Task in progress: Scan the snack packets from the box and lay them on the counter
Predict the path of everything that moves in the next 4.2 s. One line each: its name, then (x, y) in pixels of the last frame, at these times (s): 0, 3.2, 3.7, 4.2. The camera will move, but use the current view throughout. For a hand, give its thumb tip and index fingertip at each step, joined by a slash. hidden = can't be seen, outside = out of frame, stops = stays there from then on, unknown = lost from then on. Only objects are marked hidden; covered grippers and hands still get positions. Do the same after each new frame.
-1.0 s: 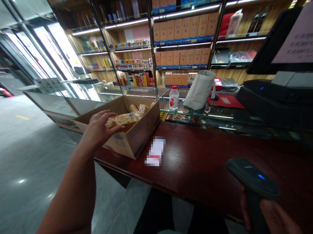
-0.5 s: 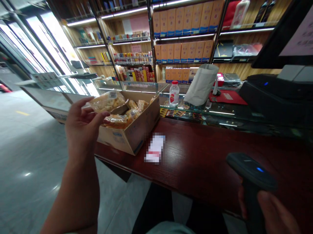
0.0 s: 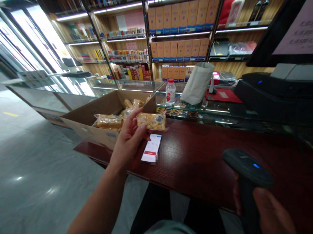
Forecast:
black barcode scanner: (247, 172) hidden hidden (247, 164)
yellow snack packet: (152, 122) (181, 138) (187, 136) (187, 136)
left hand: (147, 126)/(142, 109) (177, 135)/(175, 130) (140, 105)/(136, 104) (181, 121)/(174, 115)

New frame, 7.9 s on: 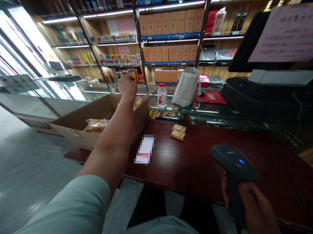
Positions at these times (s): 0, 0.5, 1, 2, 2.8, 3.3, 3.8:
black barcode scanner: (234, 167) (234, 167) (232, 163) (224, 160) (231, 165) hidden hidden
yellow snack packet: hidden hidden hidden (190, 124) (182, 135) stops
yellow snack packet: (97, 125) (97, 125) (97, 125) (97, 125) (97, 125) (97, 125) (97, 106)
right hand: (238, 180)/(229, 192) (240, 183)/(230, 193) (237, 176)/(222, 179) (230, 174)/(218, 182) (237, 176)/(222, 182) unknown

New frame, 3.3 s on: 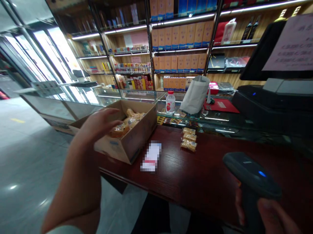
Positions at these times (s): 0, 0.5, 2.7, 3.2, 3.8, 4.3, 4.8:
black barcode scanner: hidden hidden hidden hidden (239, 175) (231, 177) (224, 175)
yellow snack packet: (119, 129) (113, 112) (190, 152) stops
yellow snack packet: hidden hidden hidden (132, 121) (155, 119) (185, 140) (188, 144)
left hand: (125, 124)/(123, 115) (116, 120)/(109, 112) (176, 143)/(172, 136) (132, 128)/(128, 123) (158, 122)/(157, 116) (183, 142)/(176, 136) (182, 143)/(178, 136)

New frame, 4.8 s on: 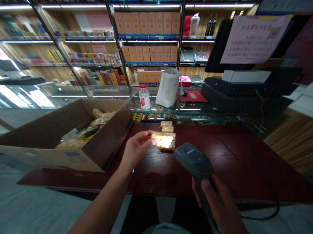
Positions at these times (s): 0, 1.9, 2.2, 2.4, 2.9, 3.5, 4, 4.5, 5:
black barcode scanner: (195, 163) (205, 159) (205, 159) (205, 157) (197, 156) (196, 158) (197, 158) (199, 157) (204, 154)
yellow snack packet: (163, 140) (167, 126) stops
yellow snack packet: hidden (107, 118) (106, 110) (106, 103) (157, 132) (165, 137) (166, 136) stops
left hand: (157, 141)/(153, 134) (109, 112)/(104, 108) unknown
right hand: (202, 176)/(194, 188) (210, 170)/(203, 181) (211, 172)/(204, 180) (209, 168)/(203, 179) (204, 170)/(194, 175) (201, 170)/(195, 182) (202, 169)/(195, 180) (203, 167)/(198, 179) (207, 165)/(202, 174)

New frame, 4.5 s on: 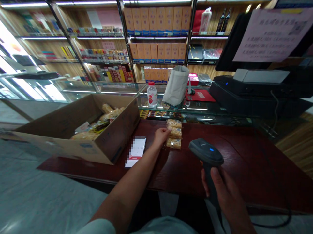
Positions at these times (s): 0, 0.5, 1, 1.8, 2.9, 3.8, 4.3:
black barcode scanner: (207, 155) (212, 153) (212, 153) (212, 153) (205, 156) (201, 162) (202, 162)
yellow snack packet: (85, 136) (85, 136) (85, 136) (117, 110) (165, 136) (166, 137) (168, 138)
left hand: (173, 128)/(170, 132) (130, 119)/(131, 113) (89, 135)/(89, 126) (115, 118)/(113, 105) (165, 141)/(158, 136) (162, 141)/(158, 129) (163, 140)/(160, 129)
right hand: (211, 166)/(205, 177) (215, 164)/(209, 173) (218, 164)/(211, 175) (215, 165)/(209, 175) (212, 168)/(201, 176) (208, 175)/(203, 189) (209, 173)/(202, 186)

